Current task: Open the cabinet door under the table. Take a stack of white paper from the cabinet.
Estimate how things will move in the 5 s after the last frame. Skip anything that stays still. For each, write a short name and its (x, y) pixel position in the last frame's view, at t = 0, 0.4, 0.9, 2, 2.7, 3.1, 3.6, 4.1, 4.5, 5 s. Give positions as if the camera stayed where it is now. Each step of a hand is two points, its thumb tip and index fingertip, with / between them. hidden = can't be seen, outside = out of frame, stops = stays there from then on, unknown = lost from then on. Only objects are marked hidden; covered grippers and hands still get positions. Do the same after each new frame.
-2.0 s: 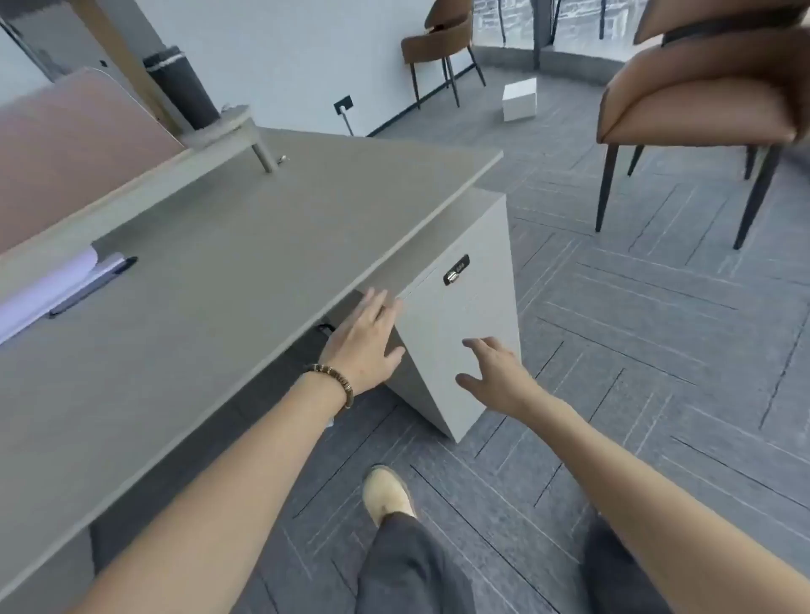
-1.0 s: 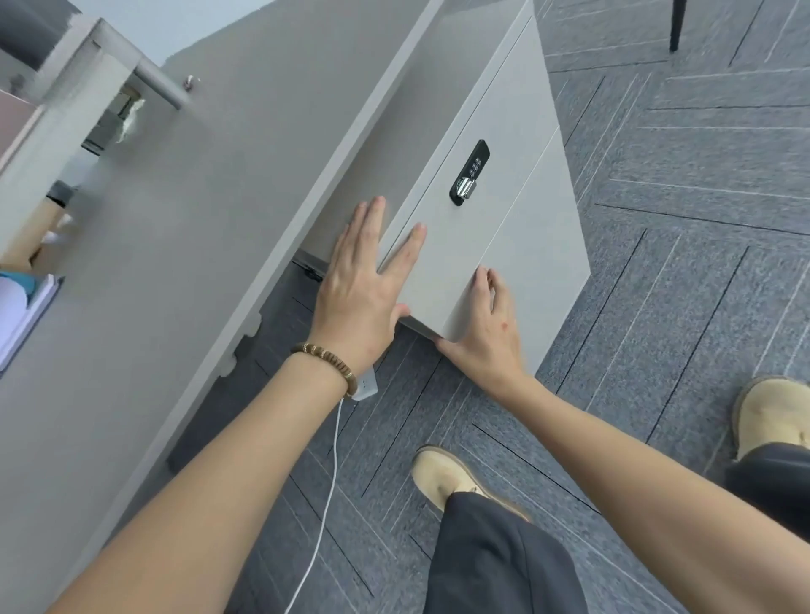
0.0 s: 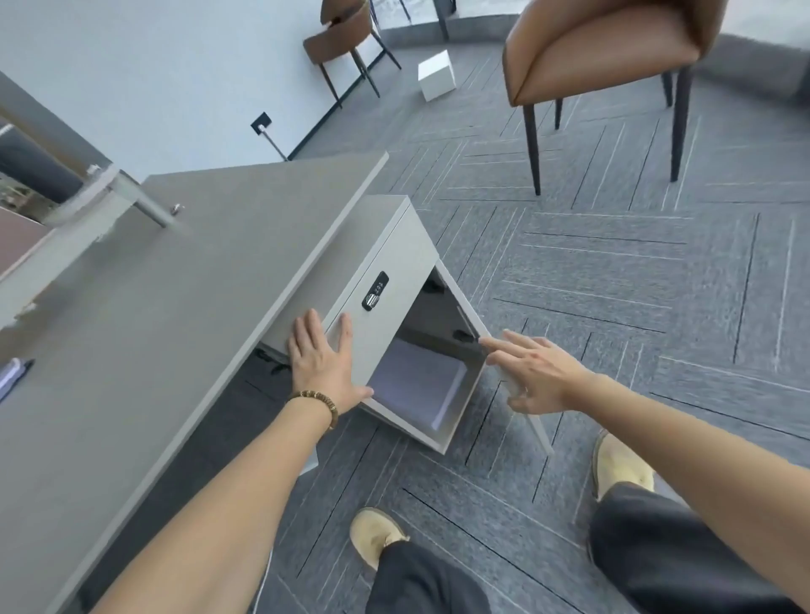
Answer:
grey cabinet door: (494, 354) (515, 330) (527, 311) (474, 309) stops
stack of white paper: (416, 382) (416, 382) (416, 382) (416, 382) (415, 378) (416, 378) (447, 395) (448, 398) (456, 400) (469, 404)
left hand: (376, 386)/(340, 309) (383, 366)/(342, 305) (382, 355)/(348, 314) (436, 398)/(411, 393) (442, 403)/(417, 414) (447, 401)/(414, 413) (473, 423)/(444, 437) (457, 418)/(442, 432) (459, 420)/(445, 426) (468, 432)/(446, 446)
right hand: (509, 402)/(491, 366) (510, 353)/(518, 299) (499, 320)/(510, 273) (456, 370)/(455, 350) (449, 375)/(450, 354) (452, 382)/(454, 358) (490, 392)/(493, 376) (474, 391)/(481, 386) (479, 397)/(485, 390) (495, 392)/(503, 388)

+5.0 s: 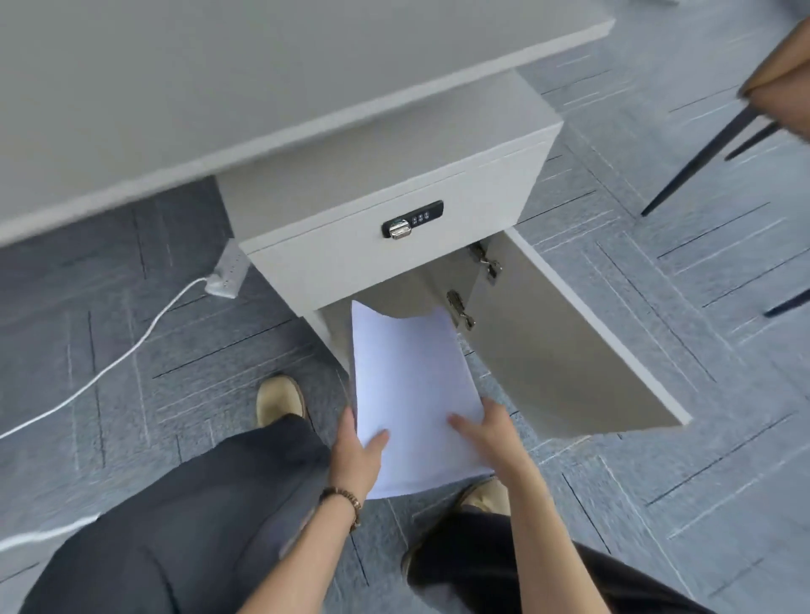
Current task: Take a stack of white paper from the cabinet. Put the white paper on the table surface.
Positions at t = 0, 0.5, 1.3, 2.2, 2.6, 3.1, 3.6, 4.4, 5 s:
stack of white paper: (411, 400) (405, 570) hidden outside outside outside outside outside outside
left hand: (389, 428)/(358, 413) outside/(297, 546) unknown
right hand: (446, 418)/(456, 411) outside/(515, 601) unknown

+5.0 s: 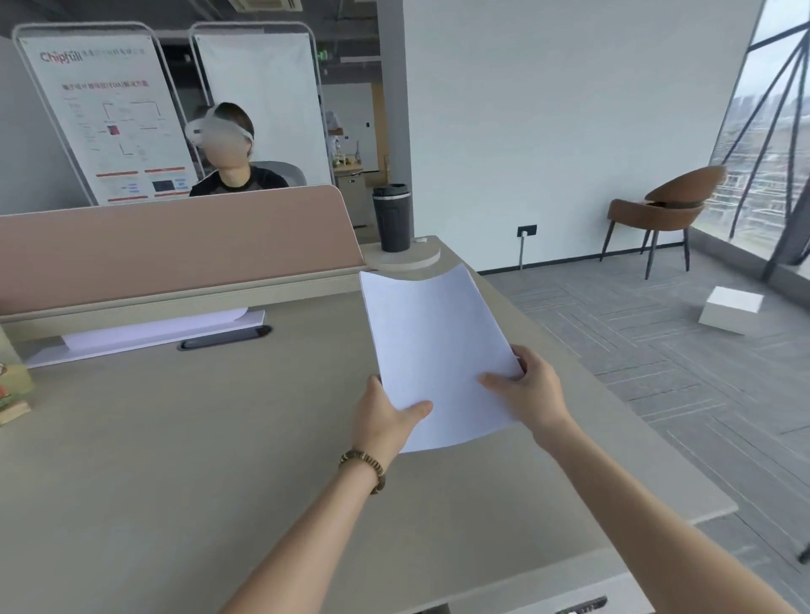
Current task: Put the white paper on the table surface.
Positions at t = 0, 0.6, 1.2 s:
stack of white paper: (439, 358) (457, 349) (467, 343)
left hand: (430, 404)/(399, 385) (452, 371)/(424, 364) (453, 353)/(429, 361)
right hand: (483, 379)/(493, 354) (490, 353)/(500, 331) (501, 339)/(509, 327)

